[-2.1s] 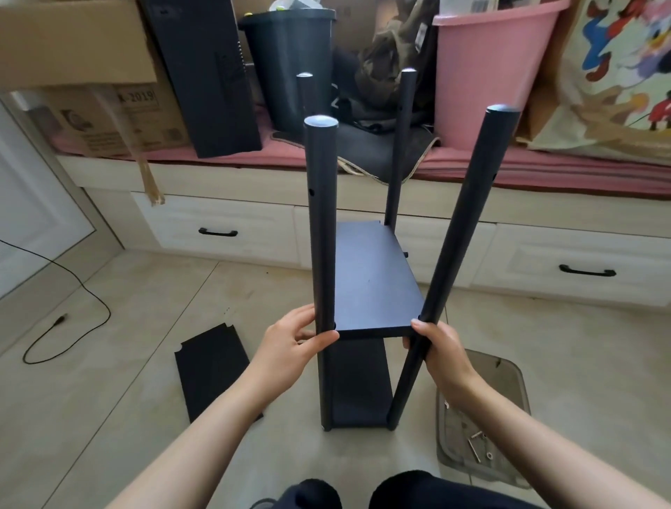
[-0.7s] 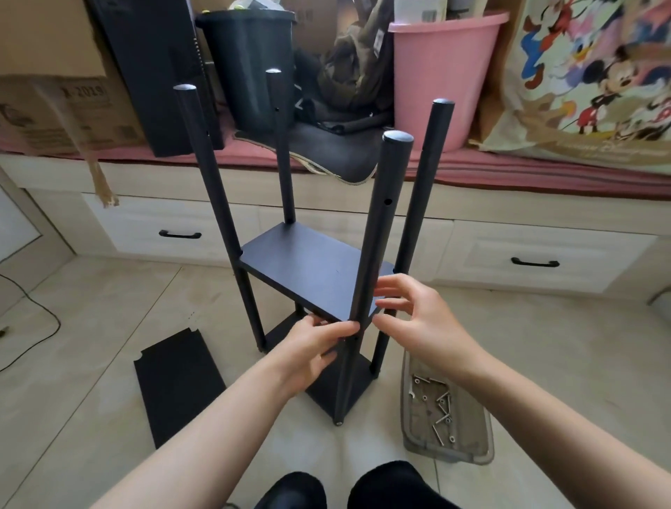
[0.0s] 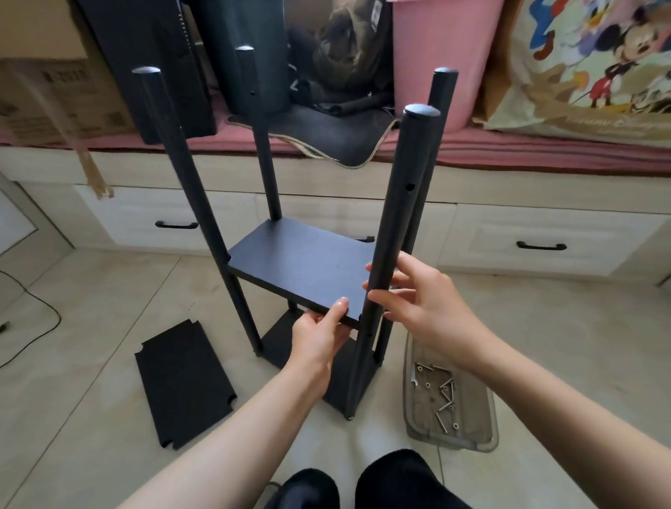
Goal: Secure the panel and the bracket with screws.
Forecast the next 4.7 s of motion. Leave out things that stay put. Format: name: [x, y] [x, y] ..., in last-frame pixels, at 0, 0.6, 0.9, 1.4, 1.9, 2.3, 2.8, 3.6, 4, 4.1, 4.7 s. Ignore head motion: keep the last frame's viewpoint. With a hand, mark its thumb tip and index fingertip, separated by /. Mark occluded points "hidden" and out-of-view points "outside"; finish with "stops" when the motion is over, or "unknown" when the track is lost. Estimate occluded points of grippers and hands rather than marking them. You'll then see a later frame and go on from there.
black four-legged shelf rack: [304, 265] [317, 275] [320, 275] [315, 273] [313, 271] [313, 270] [317, 270] stops
left hand: [345, 302]/[344, 301] [364, 319]/[362, 340] [361, 334]/[372, 291] [342, 314]/[379, 282] [347, 309]/[384, 277] [339, 327]/[371, 290] [401, 339]/[377, 284] [395, 325]/[372, 287] stops
right hand: [370, 291]/[367, 269] [405, 295]/[397, 278] [403, 296]/[404, 267] [401, 296]/[401, 268] [399, 294]/[401, 271] [396, 291]/[401, 268] [397, 292]/[401, 276] [435, 379]/[431, 374] [418, 371]/[424, 363] [419, 374]/[423, 365] [425, 377]/[420, 372]

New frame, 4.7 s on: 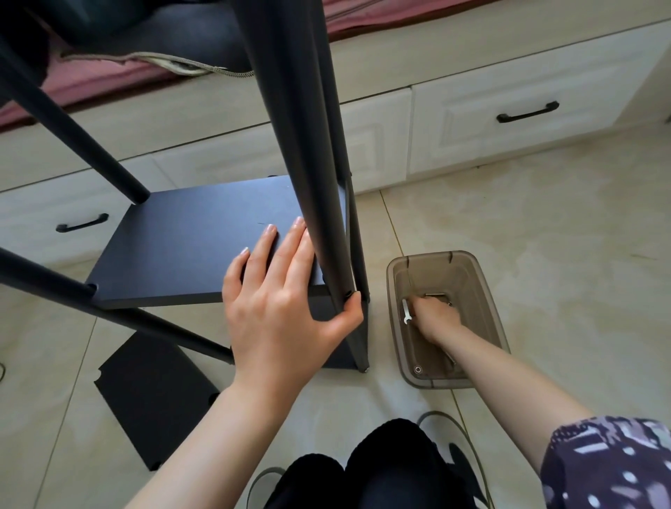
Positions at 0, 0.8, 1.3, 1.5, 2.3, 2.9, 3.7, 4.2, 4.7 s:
black four-legged shelf rack: [212, 240] [198, 250] [202, 250] [213, 242] [215, 246] [214, 249] [215, 250] [214, 250] [209, 253]
silver screw: hidden [387, 310] [361, 309] [362, 310] [356, 311] [352, 304] [350, 305] [347, 305] [341, 306]
left hand: [346, 284]/[308, 248] [292, 305]/[284, 270] [309, 282]/[322, 280] [323, 270]/[340, 273] [319, 271]/[339, 271] [318, 272]/[340, 276] [317, 275]/[338, 280] stops
right hand: [419, 311]/[413, 305] [403, 322]/[399, 312] [370, 320]/[367, 315] [372, 324]/[367, 315] [366, 321]/[363, 316] [354, 310]/[354, 302] [355, 313]/[358, 312] [347, 310]/[350, 309] [342, 301]/[315, 252]

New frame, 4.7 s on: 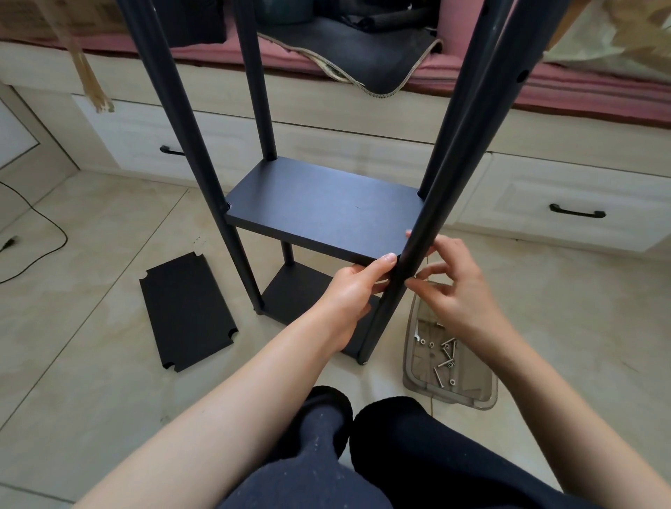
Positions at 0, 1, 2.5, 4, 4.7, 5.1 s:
left hand: [390, 254]/[398, 267] [375, 249]/[381, 250] [302, 218]/[291, 214] [404, 296]/[380, 237] [404, 276]/[388, 239] [402, 274]/[386, 241]
right hand: [405, 280]/[408, 236] [401, 285]/[402, 252] [399, 280]/[392, 247] [407, 284]/[407, 227] [447, 315]/[445, 306] [436, 351]/[439, 350]

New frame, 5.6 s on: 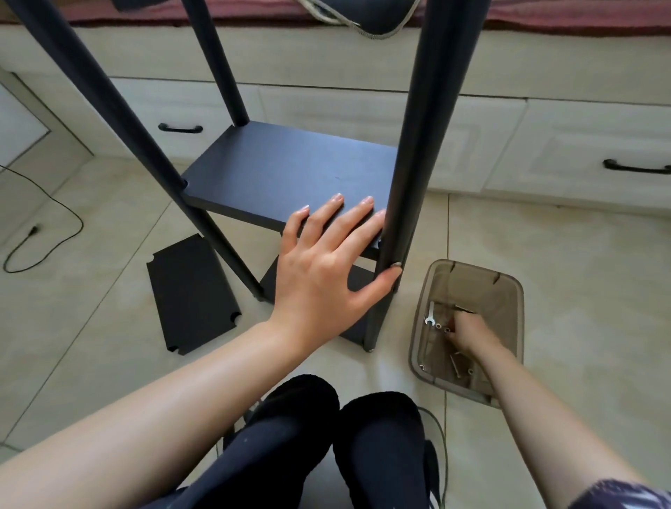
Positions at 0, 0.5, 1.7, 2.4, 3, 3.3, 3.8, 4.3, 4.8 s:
black four-legged shelf rack: [294, 180] [294, 180] [290, 174] [210, 175] [130, 174] [71, 212] outside [24, 327] [14, 352]
left hand: [391, 259]/[376, 215] [391, 261]/[375, 215] [399, 261]/[399, 196] [335, 201]/[324, 170] [221, 163]/[223, 150] [145, 181]/[163, 174] outside/[9, 214] [28, 343]/[49, 321] [1, 371]/[5, 439]
right hand: [447, 332]/[451, 330] [445, 325]/[453, 324] [391, 234]/[366, 245] [336, 188]/[305, 217] [263, 150]/[250, 186] [215, 157]/[213, 192] [62, 201]/[77, 223] [53, 268]/[81, 276] [52, 298]/[83, 306]

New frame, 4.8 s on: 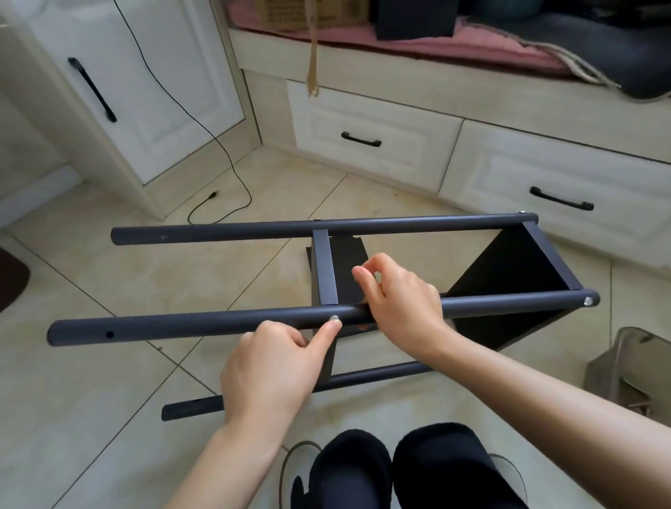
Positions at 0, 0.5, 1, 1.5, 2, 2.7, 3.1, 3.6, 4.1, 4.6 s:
black four-legged shelf rack: [325, 299] [352, 314] [349, 345] [342, 358] [346, 361] [342, 337] [342, 333] [350, 348] [344, 355] [344, 328]
silver screw: [334, 318] [364, 337] [365, 390] [353, 417] [356, 412] [345, 382] hidden hidden hidden hidden
left hand: [335, 313]/[308, 368] [364, 334]/[318, 311] [364, 388]/[341, 332] [350, 420]/[338, 360] [355, 409]/[342, 354] [343, 378]/[329, 319] [363, 385]/[336, 329] [371, 414]/[345, 360] [363, 415]/[337, 352] [358, 364]/[336, 326]
right hand: [357, 264]/[363, 276] [385, 282]/[391, 293] [382, 321]/[389, 330] [372, 343]/[381, 356] [378, 344]/[386, 357] [373, 324]/[376, 336] [358, 261]/[365, 263] [361, 249]/[360, 258] [351, 257]/[352, 264] [350, 238]/[350, 244]

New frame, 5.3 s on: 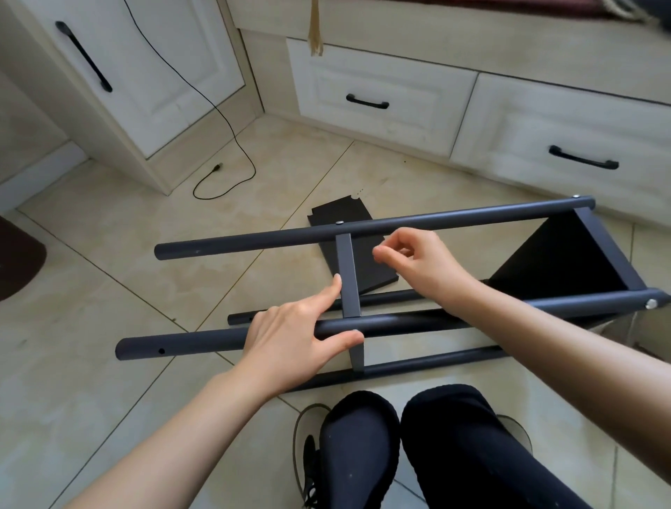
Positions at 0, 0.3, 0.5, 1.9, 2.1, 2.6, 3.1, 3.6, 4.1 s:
left hand: [365, 328]/[342, 265] [366, 333]/[347, 256] [365, 333]/[351, 260] [361, 329]/[355, 272] stops
right hand: [372, 249]/[377, 258] [356, 287]/[362, 289] [359, 293]/[357, 294] [361, 315]/[353, 320] [361, 315]/[356, 319] [352, 316]/[368, 320] [352, 317]/[360, 323] stops

